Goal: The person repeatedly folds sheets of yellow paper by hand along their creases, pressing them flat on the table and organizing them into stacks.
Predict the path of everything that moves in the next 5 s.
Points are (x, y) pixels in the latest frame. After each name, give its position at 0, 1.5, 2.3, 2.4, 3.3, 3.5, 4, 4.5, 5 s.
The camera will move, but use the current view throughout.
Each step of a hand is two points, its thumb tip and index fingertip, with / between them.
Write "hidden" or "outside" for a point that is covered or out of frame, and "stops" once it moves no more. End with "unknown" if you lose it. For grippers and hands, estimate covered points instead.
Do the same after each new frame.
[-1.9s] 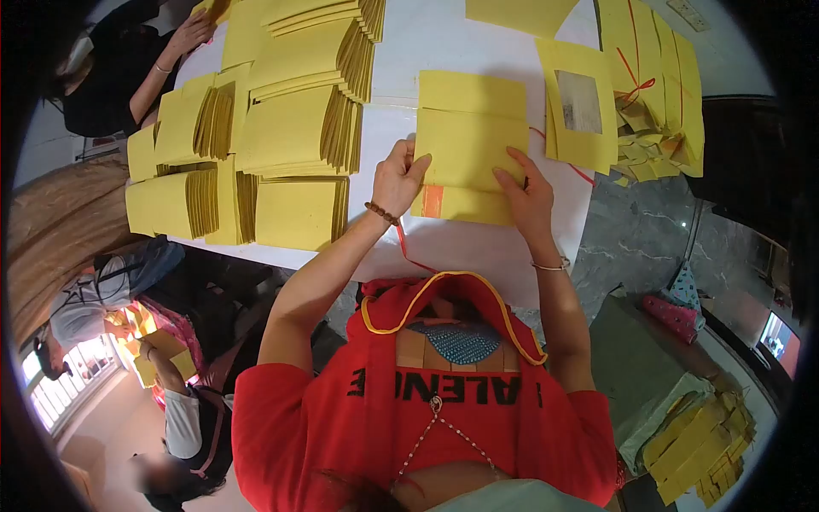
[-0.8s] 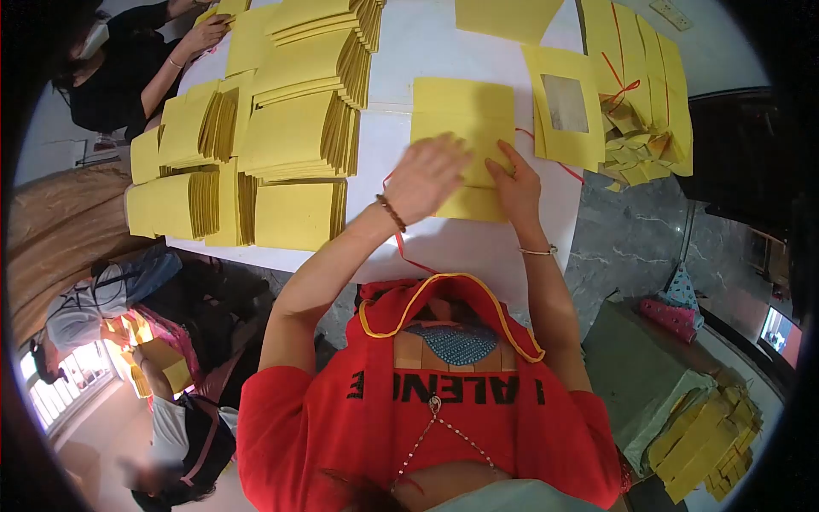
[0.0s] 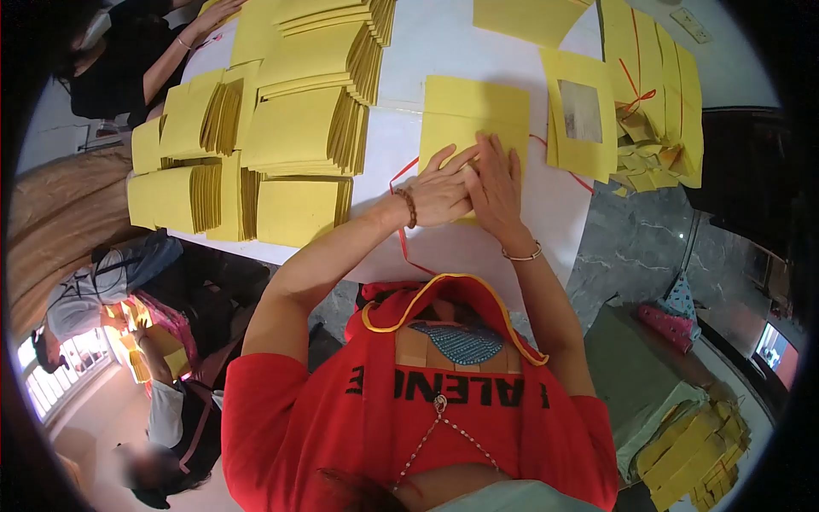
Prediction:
yellow paper sheets with foil patch: (468, 148) (473, 152) (303, 218) (306, 216) (293, 220) stops
left hand: (472, 205)/(489, 175) (469, 183)/(478, 158) (310, 250)/(305, 217) (321, 256)/(309, 219) (314, 231)/(310, 213) (400, 231)/(402, 211) (423, 215)/(422, 207) (424, 211)/(417, 204) (416, 186)/(414, 191)
right hand: (468, 170)/(478, 135) (531, 168)/(540, 137) (511, 199)/(516, 175) (508, 201)/(514, 177) (493, 203)/(496, 183) (493, 202)/(497, 184) (503, 195)/(501, 179) (508, 192)/(502, 177) (502, 203)/(505, 173)

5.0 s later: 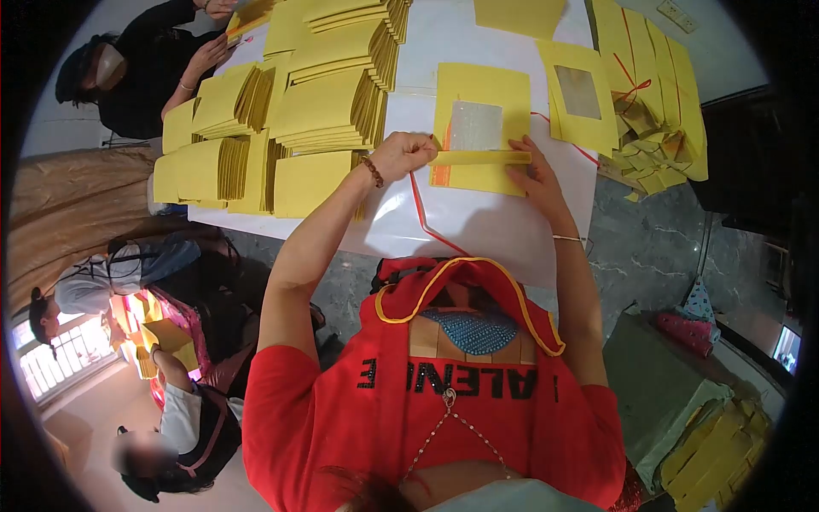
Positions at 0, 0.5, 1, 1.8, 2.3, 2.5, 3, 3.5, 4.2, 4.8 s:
yellow paper sheets with foil patch: (480, 127) (480, 128) (484, 126) (486, 147) (483, 138) (482, 139) (481, 137) (482, 134) (481, 127) (475, 129)
left hand: (431, 155)/(429, 161) (428, 148)/(436, 151) (437, 138)/(447, 124) (439, 162)/(440, 162) (435, 144)/(437, 133) (436, 142)/(437, 124) (438, 142)/(440, 127) (448, 136)/(454, 113) (477, 156)/(489, 130) (458, 164)/(457, 133)
right hand: (512, 169)/(512, 143) (514, 168)/(510, 145) (518, 161)/(518, 138) (522, 173)/(523, 169) (519, 152)/(526, 137) (517, 154)/(521, 142) (518, 152)/(520, 141) (517, 150)/(520, 140) (477, 147)/(481, 115) (461, 161)/(475, 119)

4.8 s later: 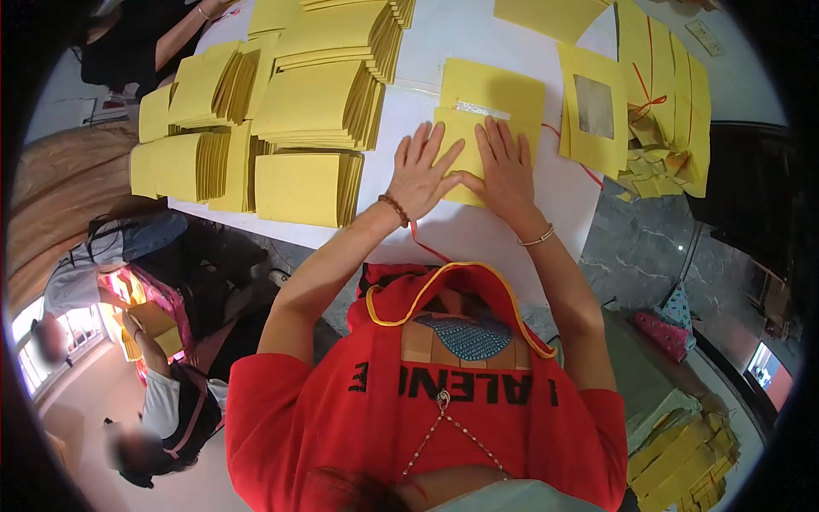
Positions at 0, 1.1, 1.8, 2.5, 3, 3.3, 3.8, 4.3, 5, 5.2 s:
yellow paper sheets with foil patch: (484, 151) (486, 155) (308, 190) (310, 189) (297, 187) stops
left hand: (457, 176)/(460, 142) (453, 174)/(463, 143) (289, 214)/(300, 188) (313, 222)/(305, 186) (316, 218)/(309, 185) (343, 207)/(342, 181) (437, 202)/(446, 183) (436, 174)/(434, 173) (434, 156)/(440, 153) (438, 176)/(442, 150)
right hand: (461, 173)/(482, 129) (539, 155)/(545, 125) (509, 187)/(509, 169) (502, 189)/(502, 175) (504, 190)/(504, 177) (503, 189)/(503, 176) (506, 190)/(507, 176) (506, 210)/(508, 181) (518, 186)/(519, 169) (520, 181)/(518, 166)

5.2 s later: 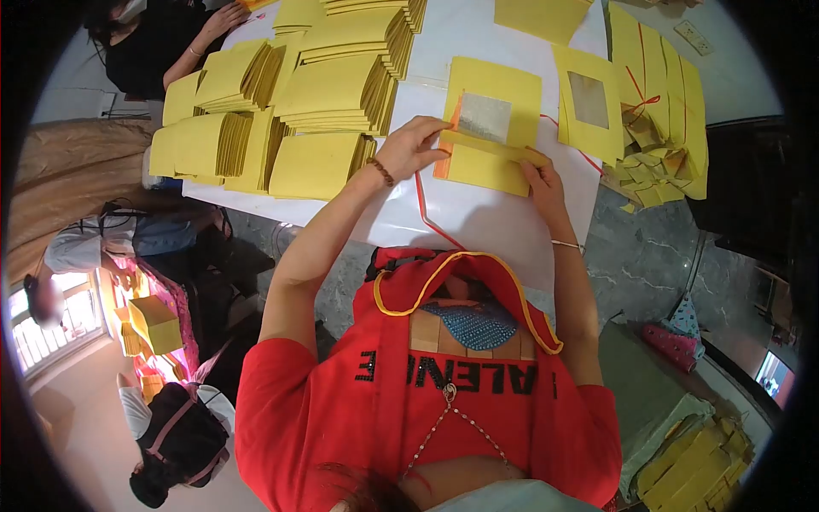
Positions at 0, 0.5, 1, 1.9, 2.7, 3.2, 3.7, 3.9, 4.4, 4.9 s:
left hand: (446, 154)/(449, 131) (434, 148)/(456, 136) (447, 139)/(445, 141) (450, 135)/(435, 116) (490, 155)/(495, 123) (501, 173)/(509, 134) (460, 128)/(468, 97) (468, 153)/(467, 119) (471, 161)/(471, 119) (460, 152)/(470, 125)
right hand: (522, 165)/(521, 153) (534, 175)/(525, 156) (522, 152)/(521, 144) (523, 139)/(529, 128) (525, 140)/(529, 131) (515, 135)/(528, 116) (469, 144)/(483, 111) (467, 146)/(480, 110) (493, 149)/(513, 113) (548, 139)/(557, 117)

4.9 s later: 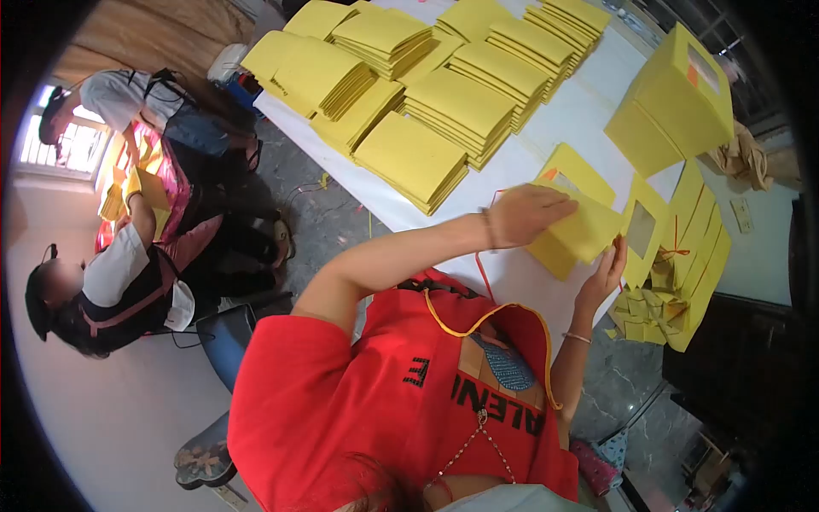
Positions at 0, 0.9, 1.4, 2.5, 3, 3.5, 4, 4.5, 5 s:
yellow paper sheets with foil patch: (576, 219) (421, 165) (412, 155) stops
left hand: (549, 222)/(570, 207) (387, 207)/(425, 172) (386, 200)/(354, 172) (424, 189)/(400, 155) (520, 239)/(531, 220) (531, 214)/(527, 183) (524, 213)/(534, 193) (515, 238)/(527, 230) (530, 221)/(527, 218)
right hand: (607, 247)/(620, 233) (417, 224)/(431, 193) (421, 234)/(430, 193) outside/(482, 493) (573, 254)/(572, 241) (579, 248)/(590, 239) (571, 248)/(588, 231) (554, 251)/(566, 238) (566, 261)/(569, 243)

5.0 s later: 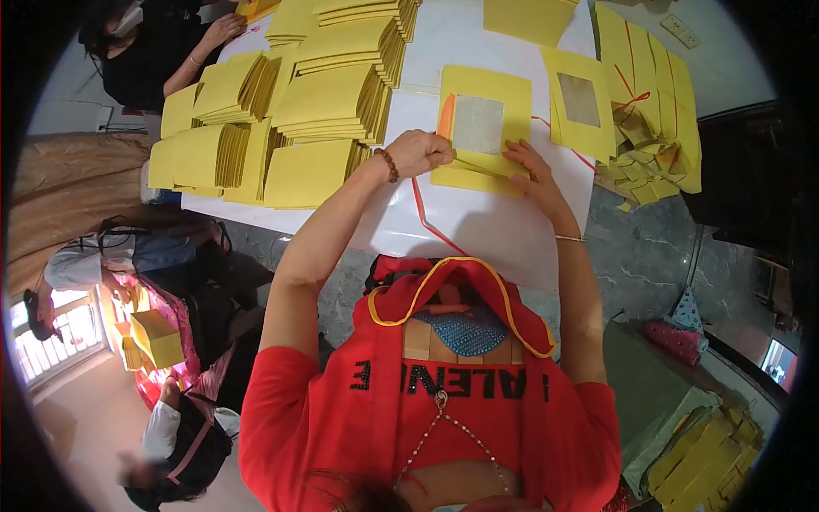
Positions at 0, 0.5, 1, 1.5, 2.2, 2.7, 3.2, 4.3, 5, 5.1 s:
right hand: (511, 176)/(505, 156) (509, 178)/(505, 160) (504, 180)/(504, 160) (501, 183)/(504, 159) (506, 180)/(504, 160) (510, 176)/(506, 156) (509, 174)/(509, 150) (505, 177)/(510, 146) (505, 174)/(518, 134) (506, 173)/(517, 136)

